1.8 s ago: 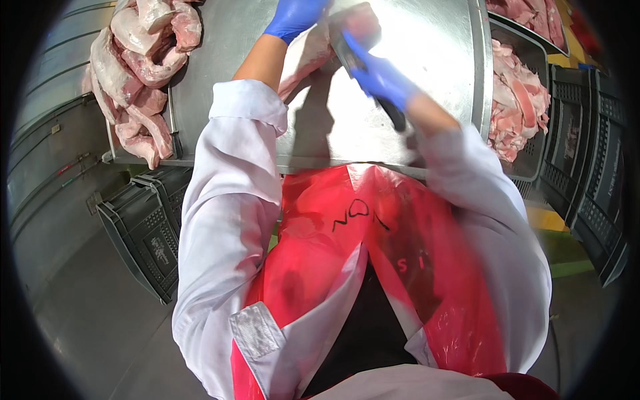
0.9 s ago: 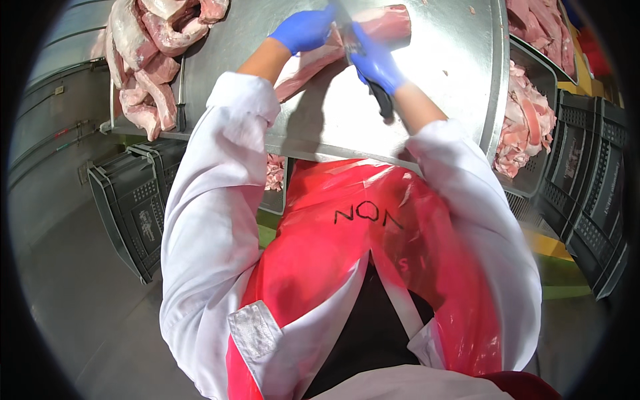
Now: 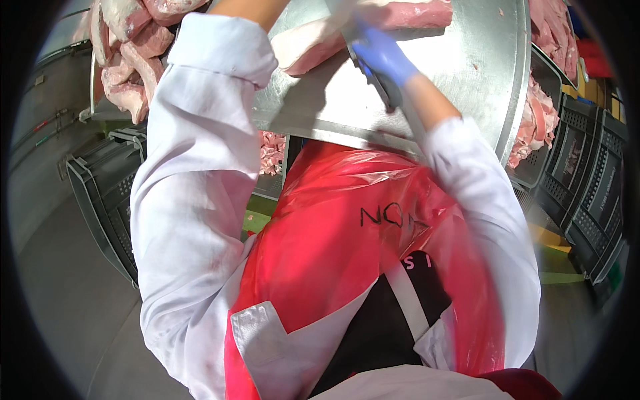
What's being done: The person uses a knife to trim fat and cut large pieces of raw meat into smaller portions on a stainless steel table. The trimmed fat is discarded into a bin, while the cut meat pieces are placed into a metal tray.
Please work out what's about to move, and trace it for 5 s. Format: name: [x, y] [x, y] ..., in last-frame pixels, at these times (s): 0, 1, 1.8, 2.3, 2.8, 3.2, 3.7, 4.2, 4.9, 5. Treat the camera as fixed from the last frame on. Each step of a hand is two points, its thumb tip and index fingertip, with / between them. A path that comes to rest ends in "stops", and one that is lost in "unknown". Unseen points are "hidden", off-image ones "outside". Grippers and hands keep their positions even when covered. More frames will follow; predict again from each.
large knife with black handle: [356, 48] [316, 71] [450, 32] [463, 44] [431, 108] [510, 106] [443, 69] [435, 66] [418, 46] [414, 42]
long pink pork loin: [348, 28] hidden [362, 24] [363, 32] [363, 30] [370, 34] [370, 28] [381, 36] [390, 36] [390, 34]
long strip of pork fat: hidden hidden hidden hidden hidden hidden [424, 17] [410, 12] [403, 14] [402, 14]
right hand: [356, 47]/[356, 21] [307, 71]/[310, 40] [444, 34]/[457, 15] [456, 45]/[467, 27] [432, 123]/[446, 92] [497, 120]/[516, 102] [443, 80]/[449, 49] [435, 65]/[437, 32] [418, 54]/[418, 24] [416, 49]/[417, 19]

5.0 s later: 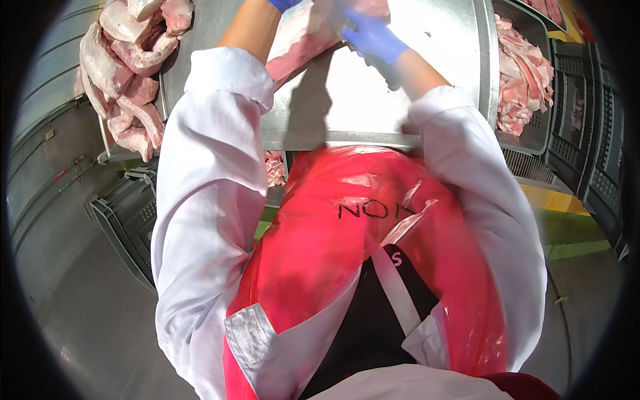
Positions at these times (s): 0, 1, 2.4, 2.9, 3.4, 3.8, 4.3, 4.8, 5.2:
large knife with black handle: [350, 32] [337, 57] [281, 85] [263, 91] [301, 123] [337, 94] [379, 5] [347, 36] [334, 49]
long pink pork loin: [316, 36] [281, 51] hidden hidden [286, 44] [286, 44] [300, 36] [293, 44] [295, 44]
long strip of pork fat: [320, 12] [279, 33] hidden hidden hidden [584, 76] hidden hidden hidden
right hand: [353, 38]/[346, 8] [337, 64]/[325, 34] [286, 88]/[268, 64] [263, 92]/[244, 70] [324, 124]/[298, 113] [327, 86]/[324, 52] [364, 11]/outside [334, 45]/[363, 23] [323, 48]/[351, 24]

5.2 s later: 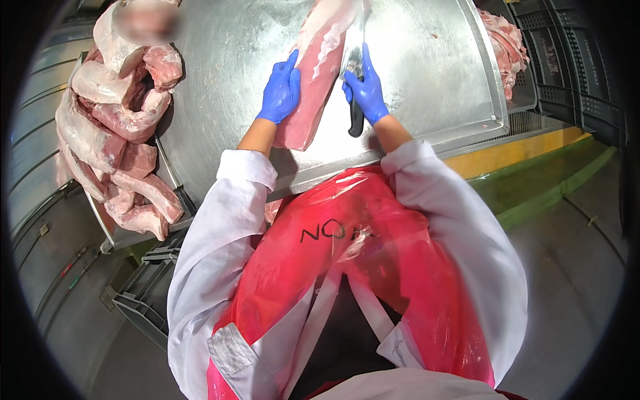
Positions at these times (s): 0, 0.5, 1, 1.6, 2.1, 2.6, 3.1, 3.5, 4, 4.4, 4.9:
large knife with black handle: [357, 66] [373, 126] [367, 28] [363, 55] [379, 79] [364, 4] [384, 37] [437, 88] [352, 18] [351, 26] [356, 56]
long pink pork loin: [316, 68] [320, 64] [326, 51] [317, 53] [310, 66] [310, 66] [313, 67] [315, 62] [317, 50] [319, 51] [312, 62]
short thin strip of fat: [326, 50] [326, 50] [323, 28] [303, 37] [259, 65] [261, 242] hidden hidden hidden hidden hidden
wide strip of fat and sinew: hidden hidden hidden hidden hidden hidden hidden [319, 27] [319, 10] [320, 13] [303, 34]
left hand: [296, 71]/[294, 51] [299, 60]/[288, 49] [322, 23]/[319, 26] [300, 25]/[300, 25] [232, 73]/[230, 70] [251, 253]/[238, 259] [314, 94]/[294, 77] [321, 65]/[299, 60] [320, 14]/[315, 22] [321, 9]/[317, 21] [305, 7]/[302, 16]
right hand: [347, 66]/[366, 38] [384, 138]/[387, 103] [366, 37]/[366, 7] [370, 58]/[346, 36] [388, 85]/[363, 68] [361, 17]/outside [381, 37]/[367, 9] [430, 89]/[423, 54] [350, 18]/outside [348, 26]/[336, 2] [348, 51]/[339, 23]

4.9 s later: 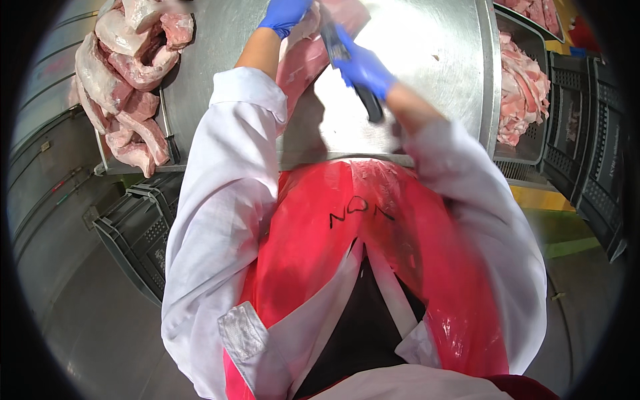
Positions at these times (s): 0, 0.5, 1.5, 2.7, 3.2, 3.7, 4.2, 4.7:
large knife with black handle: [343, 60] [324, 57] [290, 89] [311, 55] [359, 121] [295, 98] [271, 126] [307, 129]
long pink pork loin: [312, 52] [304, 65] [287, 76] [290, 71] [291, 68] [294, 62] [290, 74] [290, 74]
wide strip of fat and sinew: [304, 26] [280, 45] [223, 82] [199, 215] hidden hidden hidden hidden
small meat scrap: hidden hidden hidden hidden hidden [272, 65] [189, 143] hidden
left hand: [311, 0]/[308, 8] outside [177, 23]/[174, 27] [169, 231]/[170, 229] [260, 92]/[252, 76] [267, 52]/[271, 54] [186, 143]/[189, 132] [252, 134]/[245, 119]
right hand: [334, 54]/[338, 23] [317, 59]/[318, 27] [294, 101]/[281, 69] [309, 61]/[299, 32] [356, 150]/[361, 102] [289, 101]/[291, 68] [270, 133]/[269, 102] [312, 151]/[306, 109]

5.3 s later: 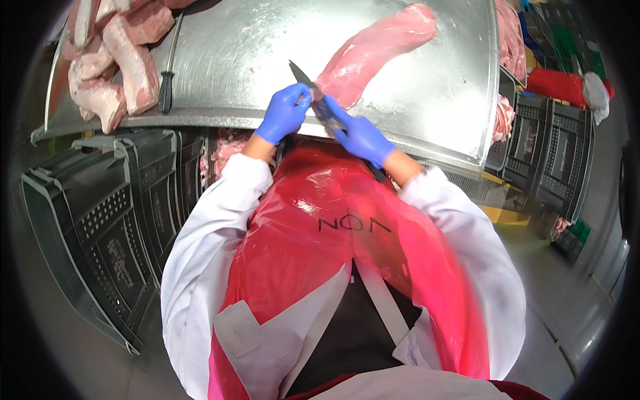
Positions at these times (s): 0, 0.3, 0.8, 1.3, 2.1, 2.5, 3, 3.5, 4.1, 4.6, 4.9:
large knife with black handle: [332, 121] [400, 89] [433, 49] [416, 18] [407, 28] [452, 73] [366, 24] [386, 54] [373, 55] [396, 83] [404, 59]
long pink pork loin: [370, 50] [370, 50] [380, 44] [410, 67] [404, 65] [393, 69] [394, 69] [390, 59] [392, 57] [392, 59] [387, 56]
small meat scrap: [312, 96] [225, 142] hidden hidden hidden hidden hidden hidden hidden hidden hidden
flat pink meat trimming: hidden hidden hidden hidden hidden hidden [339, 20] [325, 26] [306, 29] [291, 36] [274, 33]
left hand: [309, 96]/[307, 96] [231, 142]/[222, 136] [347, 86]/[335, 68] [398, 114]/[392, 103] [322, 54]/[314, 52] [340, 17]/[322, 21] [335, 18]/[336, 24] [316, 24]/[316, 28] [294, 24]/[295, 27] [280, 30]/[271, 32] [345, 31]/[347, 32]
right hand: [337, 131]/[330, 98] [397, 94]/[405, 67] [430, 47]/[436, 31] [416, 23]/[411, 3] [413, 32]/[399, 9] [451, 82]/[451, 53] [364, 24]/[359, 0] [393, 65]/[382, 35] [381, 73]/[374, 41] [400, 98]/[398, 69] [400, 67]/[413, 43]

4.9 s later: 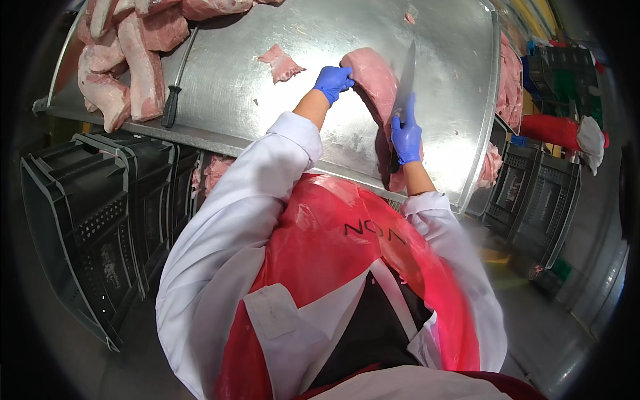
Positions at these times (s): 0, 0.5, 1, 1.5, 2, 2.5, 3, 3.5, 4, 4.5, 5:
large knife with black handle: [402, 108] [397, 103] [417, 144] [429, 135] [440, 110] [407, 145] [414, 155] [478, 120] [483, 147] [485, 145] [485, 121]
long pink pork loin: [386, 104] [383, 100] [387, 100] [420, 123] [424, 114] [422, 116] [373, 68] [451, 97] [456, 93] stops
pink pork loin half: hidden hidden hidden hidden hidden hidden [442, 126] [463, 121] [471, 119] stops
pork loin with white fat cap: hidden hidden hidden outside outside outside outside outside outside outside [393, 54]
flat pink meat trimming: [281, 64] [281, 64] [227, 114] hidden hidden hidden hidden hidden hidden hidden hidden
left hand: [350, 70]/[351, 72] [350, 66]/[350, 70] [228, 113]/[223, 107] [358, 91]/[380, 65] [380, 112]/[386, 88] [388, 108]/[389, 85] [373, 58]/[354, 39] [455, 83]/[442, 69] outside outside [374, 46]/[371, 17]
right hand: [397, 116]/[413, 93] [394, 114]/[409, 89] [406, 151]/[436, 144] [420, 140]/[424, 139] [438, 115]/[437, 114] [409, 151]/[410, 146] [411, 163]/[414, 158] [470, 123]/[472, 120] [470, 147]/[477, 148] [472, 151]/[478, 151] [479, 122]/[479, 122]

